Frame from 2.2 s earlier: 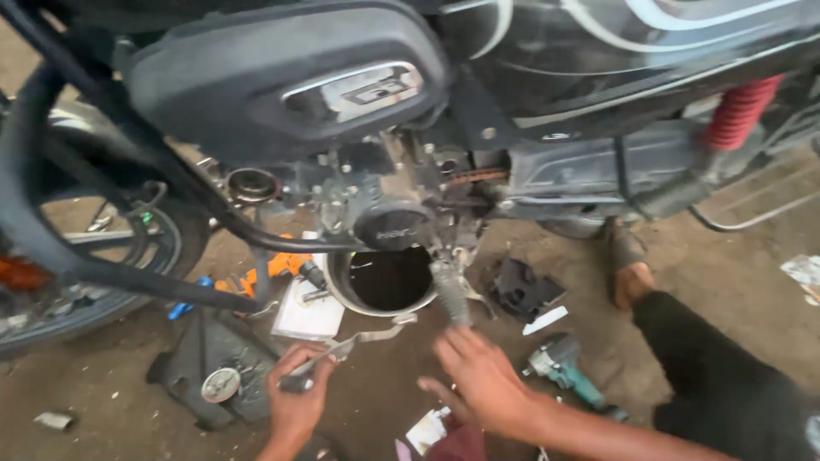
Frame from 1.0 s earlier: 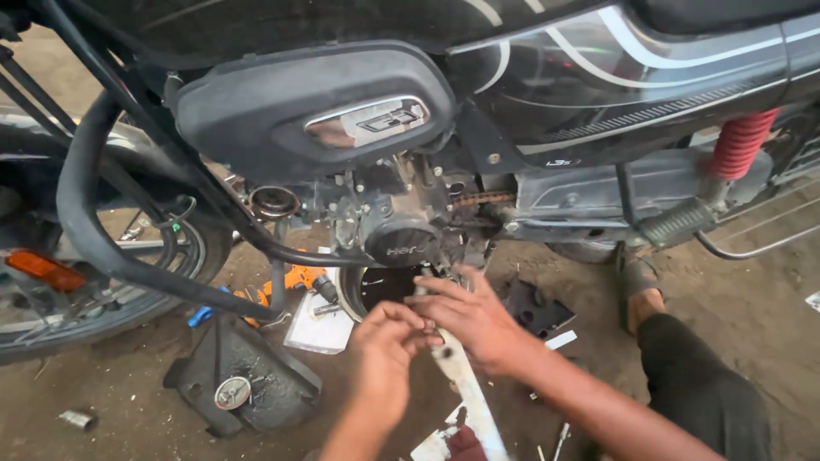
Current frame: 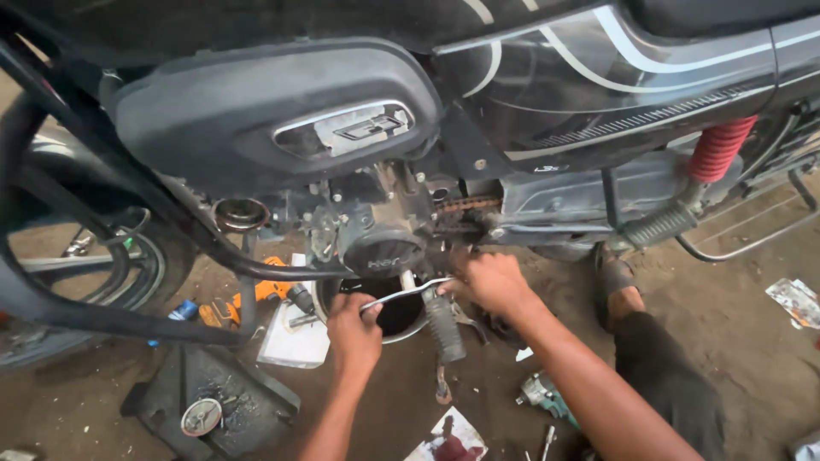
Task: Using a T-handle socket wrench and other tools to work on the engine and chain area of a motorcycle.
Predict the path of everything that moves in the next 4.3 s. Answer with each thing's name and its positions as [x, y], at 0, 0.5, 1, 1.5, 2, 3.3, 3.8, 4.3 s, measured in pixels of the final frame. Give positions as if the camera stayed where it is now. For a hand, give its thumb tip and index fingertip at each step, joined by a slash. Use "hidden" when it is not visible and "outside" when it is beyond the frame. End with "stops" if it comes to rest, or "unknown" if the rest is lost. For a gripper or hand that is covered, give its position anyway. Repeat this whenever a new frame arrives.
metal gear shift lever: [416, 289] [417, 291] [421, 287] [426, 286] [423, 299] [329, 415] stops
T-handle socket wrench: hidden hidden hidden hidden hidden hidden [403, 427] [389, 353]
left hand: [375, 306]/[371, 303] [394, 301]/[373, 310] [395, 298]/[372, 307] [397, 306]/[371, 308] [413, 332]/[382, 328] [373, 366]/[360, 345] [381, 346]/[365, 338] [371, 276]/[371, 277]
right hand: [438, 292]/[460, 276] [449, 293]/[472, 284] [452, 284]/[482, 276] [452, 289]/[477, 281] [462, 302]/[473, 286] unknown

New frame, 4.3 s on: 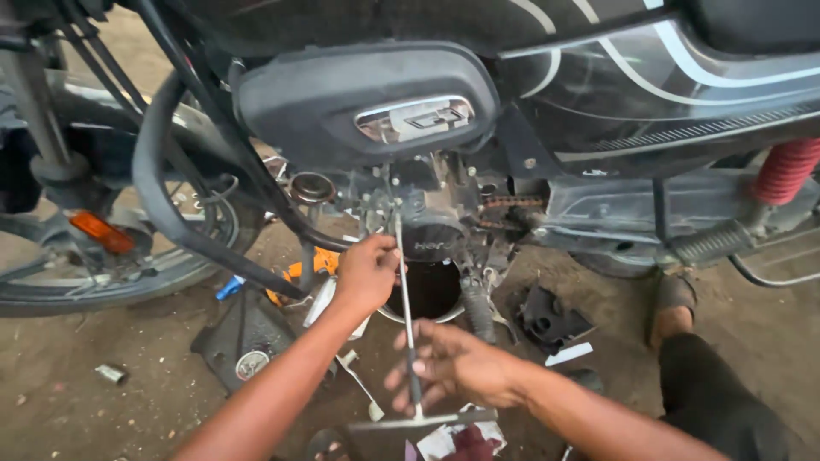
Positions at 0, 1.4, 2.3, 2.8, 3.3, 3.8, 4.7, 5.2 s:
T-handle socket wrench: [407, 320] [415, 313] [418, 313] [419, 310] [426, 297] [417, 292] [426, 280] [422, 273]
left hand: [400, 251]/[400, 252] [403, 238]/[400, 243] [403, 223]/[403, 211] [408, 196]/[400, 217] [403, 213]/[400, 223] [386, 230]/[384, 239] [305, 362]/[295, 352] [374, 282]/[370, 273]
right hand: [415, 365]/[398, 348] [410, 332]/[386, 329] [419, 339]/[410, 340] [426, 356]/[425, 350] [432, 339]/[422, 331] [422, 326]/[404, 321] [427, 299]/[411, 294] [437, 288]/[408, 298]

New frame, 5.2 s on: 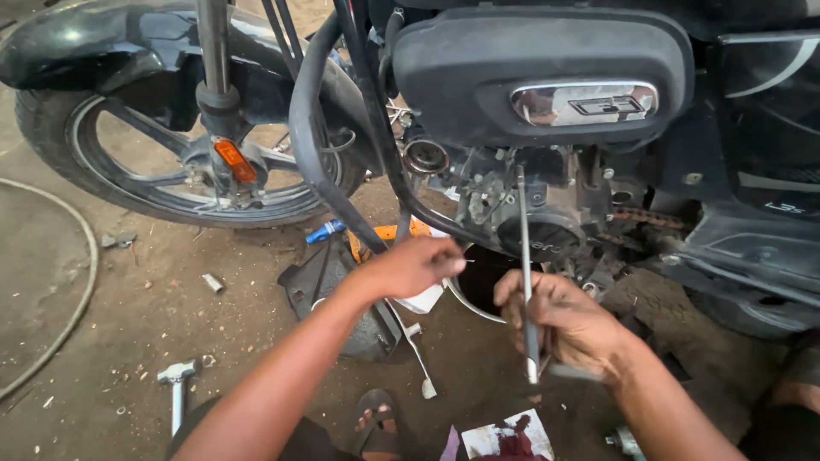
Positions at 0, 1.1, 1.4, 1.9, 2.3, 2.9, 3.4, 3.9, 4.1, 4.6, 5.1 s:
T-handle socket wrench: [527, 279] [537, 286] [540, 287] [548, 288] [548, 285] [526, 290] [514, 297] [513, 297] [507, 300] [528, 288] [537, 282]
left hand: [463, 274]/[458, 263] [505, 228]/[501, 248] [356, 341]/[354, 337] [332, 333]/[327, 339] [341, 338]/[328, 338] [348, 371]/[337, 352] [516, 214]/[492, 202] [517, 198]/[507, 191] [513, 196]/[507, 190] [542, 193]/[535, 192] [545, 187]/[536, 178]
right hand: [542, 299]/[504, 300] [540, 305]/[514, 291] [537, 302]/[515, 288] [544, 309]/[522, 297] [542, 308]/[522, 297] [528, 327]/[494, 278] [515, 305]/[493, 292] [511, 313]/[503, 316] [525, 338]/[494, 303] [539, 330]/[513, 286] [563, 318]/[521, 272]

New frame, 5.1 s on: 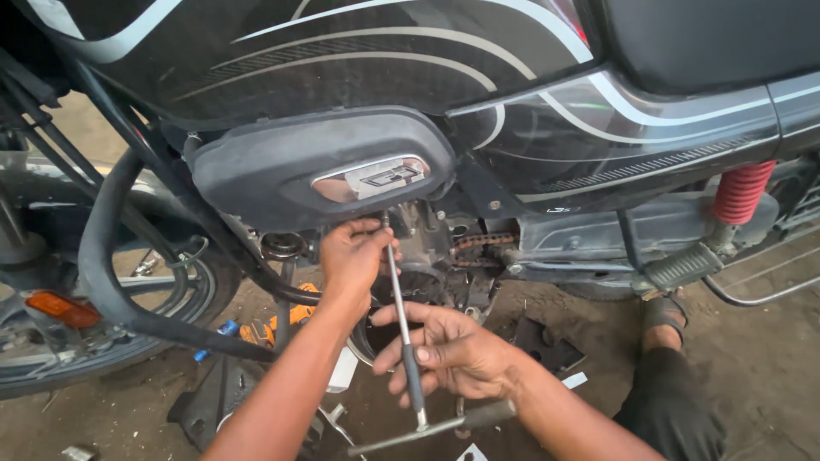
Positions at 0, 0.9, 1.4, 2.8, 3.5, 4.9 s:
T-handle socket wrench: [401, 320] [401, 327] [423, 309] [424, 331] [441, 315] [445, 316]
left hand: [389, 231]/[381, 224] [379, 234]/[389, 240] [370, 277]/[376, 281] [401, 218]/[400, 218] [388, 238]/[405, 247] [285, 397]/[284, 408]
right hand: [415, 352]/[378, 319] [403, 349]/[392, 361] [438, 332]/[427, 351] [436, 366]/[429, 362] [455, 374]/[441, 364] [456, 370]/[437, 357]

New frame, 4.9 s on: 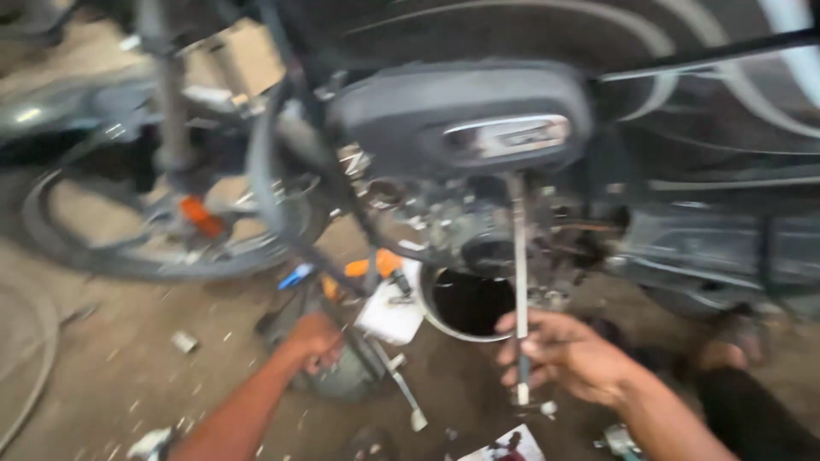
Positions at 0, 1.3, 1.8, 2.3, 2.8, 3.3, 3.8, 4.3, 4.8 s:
T-handle socket wrench: [521, 292] [513, 292] [527, 286] [522, 291] [528, 281] [507, 291] [505, 289] [498, 305] [516, 312]
left hand: [343, 337]/[340, 348] [388, 367]/[380, 356] [437, 424]/[437, 413] [433, 420]/[431, 421] [419, 366]/[414, 356] [514, 247]/[507, 248] [494, 236]/[513, 242] [500, 229]/[516, 245] [499, 230]/[498, 212]
right hand: [523, 346]/[505, 330] [521, 317]/[494, 303] [540, 307]/[506, 287] [533, 316]/[504, 287] [536, 309]/[506, 296] [513, 319]/[494, 287] [513, 337]/[494, 323] [507, 350]/[484, 328] [519, 355]/[500, 336]

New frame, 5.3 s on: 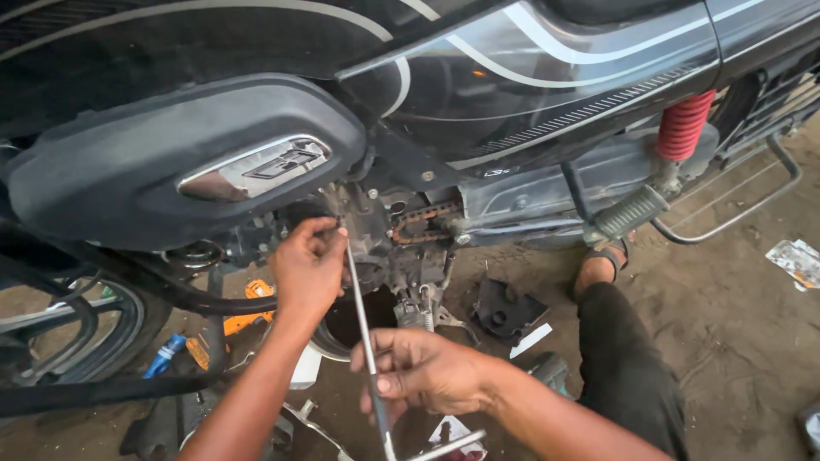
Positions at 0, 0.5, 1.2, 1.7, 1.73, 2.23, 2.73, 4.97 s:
T-handle socket wrench: [364, 333] [374, 335] [400, 333] [385, 334] [385, 344] [333, 336] [292, 393] [344, 393]
bunch of engine cover bolts: hidden hidden hidden [312, 253] [313, 253] [314, 293] [278, 366] outside
left hand: [345, 232]/[339, 226] [350, 222]/[344, 229] [354, 228]/[344, 241] [319, 257]/[334, 264] [320, 257]/[335, 265] [315, 300]/[331, 313] [278, 376]/[291, 377] [291, 368]/[314, 373]
right hand: [378, 382]/[358, 368] [384, 379]/[372, 366] [410, 391]/[409, 377] [390, 376]/[393, 351] [387, 379]/[390, 355] [399, 262]/[421, 193] [408, 263]/[424, 193] outside

